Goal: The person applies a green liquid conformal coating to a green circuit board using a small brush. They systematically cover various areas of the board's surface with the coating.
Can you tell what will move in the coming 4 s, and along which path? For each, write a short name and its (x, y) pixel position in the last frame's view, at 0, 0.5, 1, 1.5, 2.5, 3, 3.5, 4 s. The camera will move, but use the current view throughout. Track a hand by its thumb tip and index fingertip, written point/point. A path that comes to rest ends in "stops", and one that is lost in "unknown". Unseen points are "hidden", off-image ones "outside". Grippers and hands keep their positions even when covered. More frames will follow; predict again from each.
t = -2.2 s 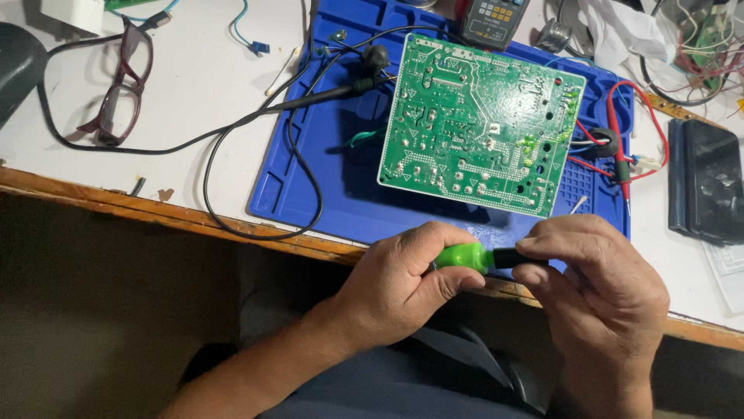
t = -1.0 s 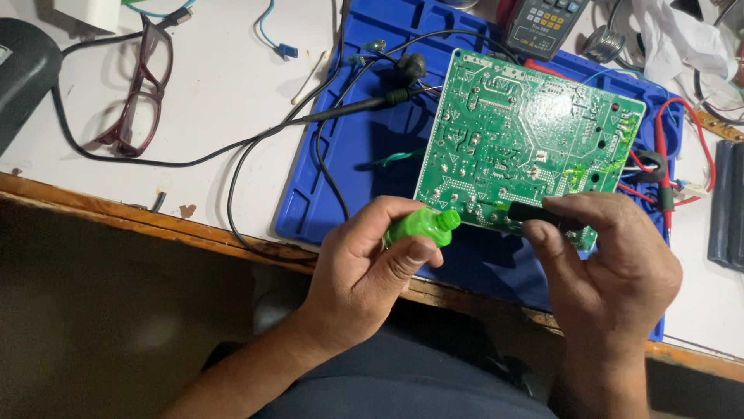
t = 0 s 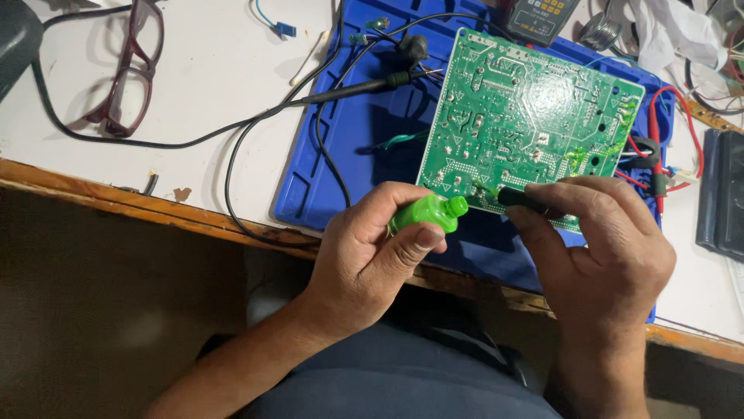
small green coating bottle: (427, 215) (428, 216) (431, 218) (432, 219) (448, 239) (447, 247) (432, 216) (399, 196)
black cap with brush: (523, 200) (523, 200) (523, 202) (527, 208) (549, 238) (516, 249) (556, 203) (506, 190)
left hand: (433, 234)/(435, 203) (436, 235)/(434, 203) (440, 239)/(436, 205) (441, 241)/(438, 205) (463, 260)/(459, 232) (465, 269)/(465, 237) (439, 236)/(443, 210) (395, 210)/(412, 189)
right hand: (512, 196)/(539, 192) (512, 195)/(539, 189) (512, 201)/(540, 195) (515, 205)/(542, 199) (542, 249)/(573, 216) (504, 259)/(519, 234) (572, 203)/(578, 179) (497, 186)/(511, 176)

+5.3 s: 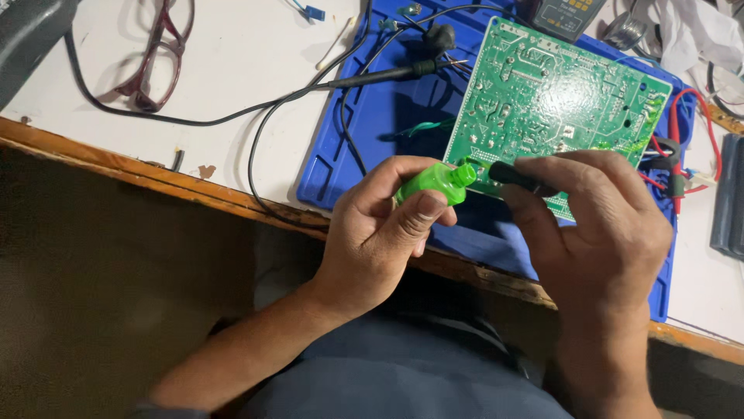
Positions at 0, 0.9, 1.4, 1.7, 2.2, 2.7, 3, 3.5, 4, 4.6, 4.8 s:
black cap with brush: (514, 176) (532, 190) (531, 185) (531, 186) (519, 180) (568, 193) (554, 203) (549, 200) (546, 192) (552, 189) (552, 187)
right hand: (505, 175)/(526, 161) (523, 188)/(547, 178) (524, 181)/(540, 171) (526, 183)/(544, 172) (511, 177)/(532, 165) (559, 189)/(588, 184) (544, 202)/(570, 193) (543, 198)/(564, 190) (537, 189)/(559, 180) (543, 183)/(568, 175) (543, 184)/(566, 175)

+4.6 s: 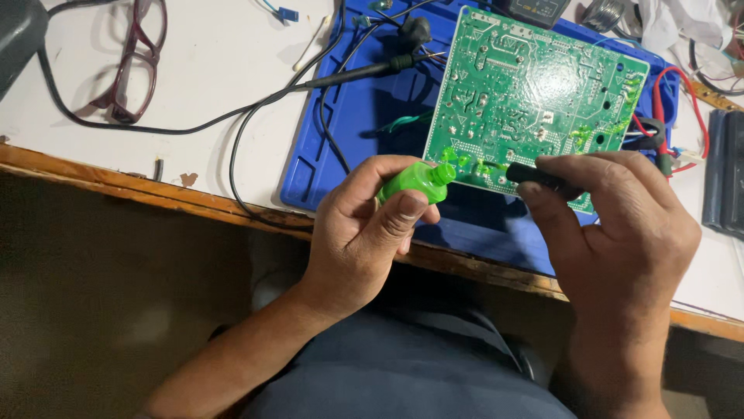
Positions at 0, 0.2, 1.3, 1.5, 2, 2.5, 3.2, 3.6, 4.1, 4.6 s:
small green coating bottle: (416, 183) (416, 184) (418, 184) (417, 184) (418, 184) (419, 184) (420, 185) (421, 185) (421, 186) (432, 196)
black cap with brush: (534, 177) (534, 176) (509, 158) (502, 159) (506, 161) (505, 156) (511, 149) (512, 151) (517, 159) (551, 188)
left hand: (416, 198)/(430, 176) (416, 198)/(427, 175) (418, 198)/(430, 174) (418, 198)/(428, 172) (418, 199)/(429, 175) (418, 199)/(431, 175) (416, 200)/(431, 175) (419, 199)/(432, 177) (418, 202)/(431, 175) (438, 215)/(446, 188)
right hand: (524, 171)/(548, 162) (524, 172)/(546, 162) (505, 159)/(525, 148) (495, 159)/(512, 148) (500, 160)/(520, 148) (498, 156)/(516, 143) (500, 151)/(524, 134) (502, 151)/(523, 139) (505, 157)/(536, 146) (558, 201)/(589, 159)

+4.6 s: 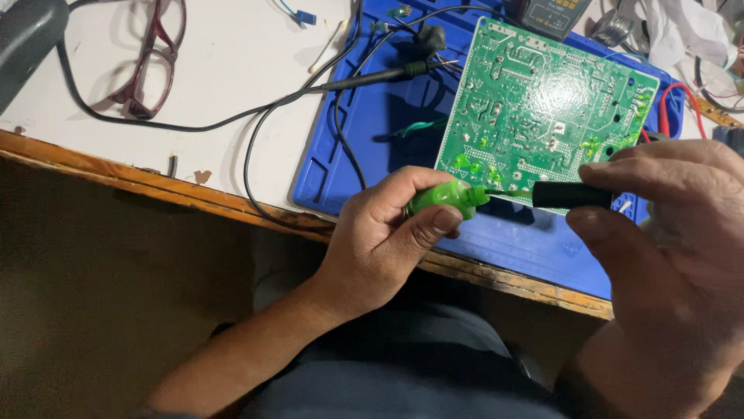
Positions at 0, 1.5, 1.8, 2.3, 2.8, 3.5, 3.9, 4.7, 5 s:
small green coating bottle: (446, 200) (455, 211) (449, 202) (436, 193) stops
black cap with brush: (564, 196) (535, 205) (576, 150) (524, 143) (518, 150) (514, 149) (509, 150) (507, 147) (524, 151)
left hand: (454, 218)/(459, 192) (466, 231)/(469, 200) (455, 219)/(460, 193) (436, 205)/(448, 184) stops
right hand: (571, 208)/(602, 169) (525, 211)/(546, 177) (597, 159)/(614, 124) (516, 144)/(535, 125) (507, 147)/(527, 131) (506, 148)/(524, 130) (502, 148)/(519, 131) (494, 147)/(509, 131) (516, 150)/(534, 131)

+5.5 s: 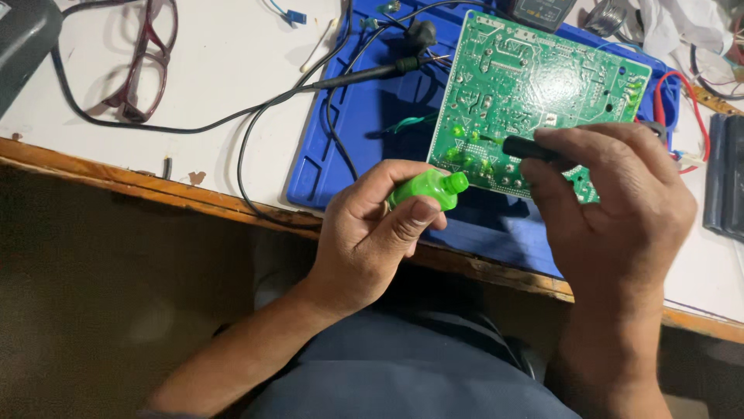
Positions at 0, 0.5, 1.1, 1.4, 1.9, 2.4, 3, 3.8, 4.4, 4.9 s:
small green coating bottle: (427, 191) (443, 205) (449, 213) (452, 215) (456, 221) (453, 212) stops
black cap with brush: (531, 150) (563, 193) (571, 210) (553, 213) (531, 221) (581, 190) (577, 176) (565, 178) (562, 191) (556, 189)
left hand: (428, 204)/(439, 180) (453, 224)/(454, 194) (459, 234)/(460, 199) (461, 234)/(463, 201) (470, 245)/(471, 210) (463, 233)/(462, 196) stops
right hand: (524, 148)/(543, 134) (565, 208)/(596, 172) (585, 229)/(602, 188) (559, 223)/(578, 184) (525, 225)/(544, 200) (608, 197)/(612, 166) (580, 179)/(592, 168) (563, 181)/(584, 166) (561, 194)/(581, 182) (554, 190)/(572, 175)

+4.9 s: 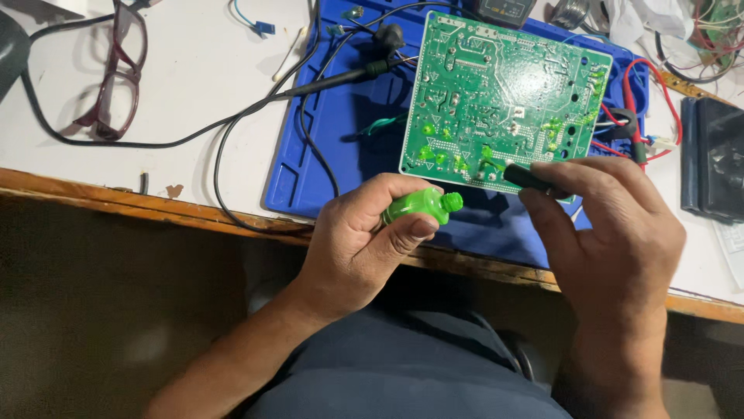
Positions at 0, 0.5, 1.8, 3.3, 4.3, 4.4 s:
black cap with brush: (528, 179) (521, 192) (528, 175) (540, 194) stops
right hand: (525, 181)/(541, 165) (519, 196)/(535, 186) (524, 176)/(540, 163) (539, 194)/(554, 184) (527, 196)/(545, 187) (535, 198)/(551, 188)

